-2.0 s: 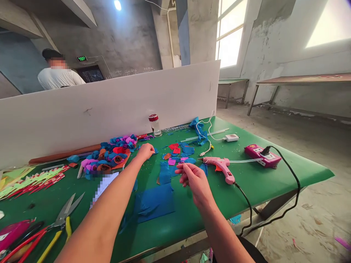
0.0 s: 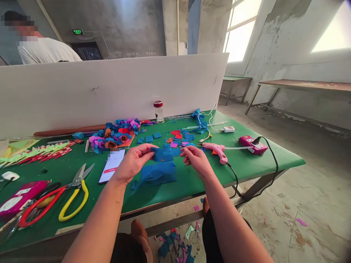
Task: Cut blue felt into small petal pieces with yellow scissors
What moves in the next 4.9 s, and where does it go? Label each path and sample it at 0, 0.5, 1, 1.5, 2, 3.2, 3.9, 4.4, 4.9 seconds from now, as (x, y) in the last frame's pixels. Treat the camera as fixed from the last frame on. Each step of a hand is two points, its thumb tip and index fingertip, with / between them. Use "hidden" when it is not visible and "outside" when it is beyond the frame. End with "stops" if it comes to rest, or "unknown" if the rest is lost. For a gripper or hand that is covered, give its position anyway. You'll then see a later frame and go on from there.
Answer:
large blue felt sheet: (158, 173) (158, 173) (168, 174) (166, 176) (171, 170) (172, 169) (169, 170) (167, 172) (169, 170)
small blue felt piece: (154, 149) (169, 165) (171, 166) hidden hidden hidden hidden hidden hidden
left hand: (159, 155)/(160, 152) (170, 172)/(170, 172) (169, 165)/(171, 163) (168, 165)/(174, 165) (164, 177)/(167, 179) (167, 174)/(167, 178) (166, 174)/(167, 178) (159, 172)/(165, 176) (166, 175)/(170, 178)
right hand: (180, 149)/(179, 152) (171, 165)/(172, 168) (174, 166)/(175, 170) (175, 174)/(173, 176) (183, 165)/(180, 167) (179, 165)/(176, 167) (173, 172)/(170, 173) stops

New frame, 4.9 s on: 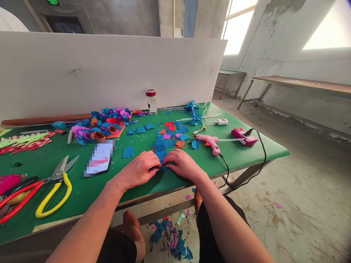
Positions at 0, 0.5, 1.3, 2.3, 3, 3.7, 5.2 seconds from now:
scissors with yellow and red handles: (56, 178) (56, 178) (56, 178) (56, 178) (56, 178) (56, 178) outside
large blue felt sheet: (161, 161) (162, 161) (162, 161) (162, 160) (160, 166) (150, 202) (156, 198)
left hand: (157, 167)/(162, 170) (158, 168)/(161, 172) (159, 167)/(161, 171) (159, 169)/(162, 172) (158, 175)/(160, 178) (162, 229)/(168, 224) outside
right hand: (166, 165)/(162, 166) (166, 164)/(163, 166) (167, 163)/(164, 164) (167, 165)/(163, 166) (178, 156)/(176, 162) (161, 212)/(164, 207) (167, 208)/(171, 203)

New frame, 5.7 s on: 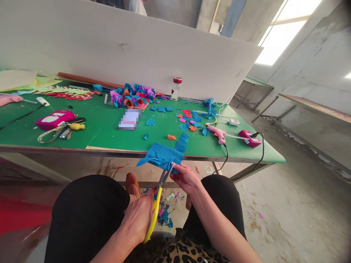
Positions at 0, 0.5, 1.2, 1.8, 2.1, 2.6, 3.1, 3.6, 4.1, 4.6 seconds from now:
large blue felt sheet: (163, 156) (163, 157) (163, 158) (163, 158) (163, 158) (164, 159) (164, 160) (162, 162) stops

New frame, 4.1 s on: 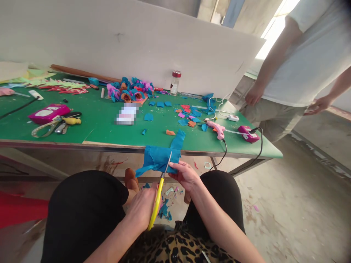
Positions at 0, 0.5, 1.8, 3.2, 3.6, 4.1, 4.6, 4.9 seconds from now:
scissors with yellow and red handles: (162, 180) (162, 180) (166, 176) (170, 182) stops
large blue felt sheet: (161, 158) (161, 159) (173, 156) (177, 163) stops
left hand: (158, 195)/(159, 195) (158, 197)/(158, 198) (156, 188)/(158, 188) (160, 186)/(160, 191) stops
right hand: (170, 163)/(170, 163) (170, 164)/(170, 162) (181, 158)/(181, 158) (188, 170)/(184, 167) (189, 171)/(185, 167) (189, 172)/(185, 169) stops

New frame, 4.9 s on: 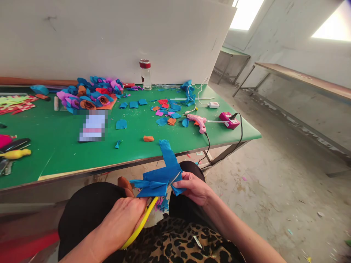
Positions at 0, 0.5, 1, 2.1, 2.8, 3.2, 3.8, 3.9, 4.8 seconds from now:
scissors with yellow and red handles: (156, 199) (155, 199) (151, 193) (134, 142) (136, 145) (129, 133) (127, 140) (128, 146) (115, 163)
large blue felt sheet: (161, 178) (161, 179) (159, 173) (138, 136) (143, 137) (149, 136) stops
small blue felt piece: hidden hidden hidden hidden hidden (159, 136) (146, 161) (144, 167) (149, 164)
left hand: (145, 207)/(147, 213) (142, 208)/(140, 219) (136, 199)/(139, 204) (126, 153)/(121, 158) (127, 153)/(122, 159) (133, 145)/(121, 157) (140, 159)/(136, 148) (138, 166)/(135, 154) (138, 171)/(135, 167)
right hand: (173, 186)/(171, 181) (174, 188)/(172, 183) (172, 179)/(169, 175) (149, 137)/(145, 132) (153, 139)/(150, 135) (156, 135)/(156, 132) (141, 166)/(133, 145) (139, 173)/(130, 150) (143, 166)/(147, 164)

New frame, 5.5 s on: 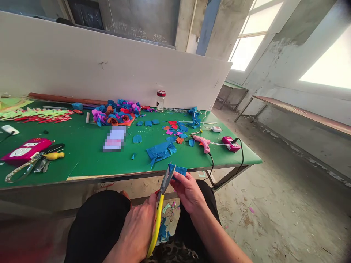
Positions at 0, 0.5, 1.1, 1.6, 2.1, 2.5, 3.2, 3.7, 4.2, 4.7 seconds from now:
scissors with yellow and red handles: (161, 196) (164, 194) (165, 194) (165, 196) (165, 198) (164, 201) (155, 200) (157, 185) (143, 179) (159, 201)
small blue felt piece: (178, 171) (178, 173) (178, 174) (178, 174) (179, 176) (180, 176) (180, 183) (170, 198) (164, 184) (183, 172)
left hand: (154, 210)/(160, 202) (157, 208)/(163, 203) (158, 210)/(164, 203) (158, 210)/(164, 205) (158, 211)/(163, 209) (158, 213)/(162, 214) (161, 211)/(160, 217) (164, 202)/(160, 193) (161, 187)/(155, 182) (156, 213)/(158, 212)
right hand: (174, 173)/(174, 170) (174, 175)/(174, 172) (174, 176)/(174, 173) (175, 176)/(175, 173) (176, 178)/(175, 175) (176, 179)/(175, 176) (176, 186)/(176, 186) (165, 207)/(167, 208) (167, 187)/(164, 188) (183, 174)/(182, 174)

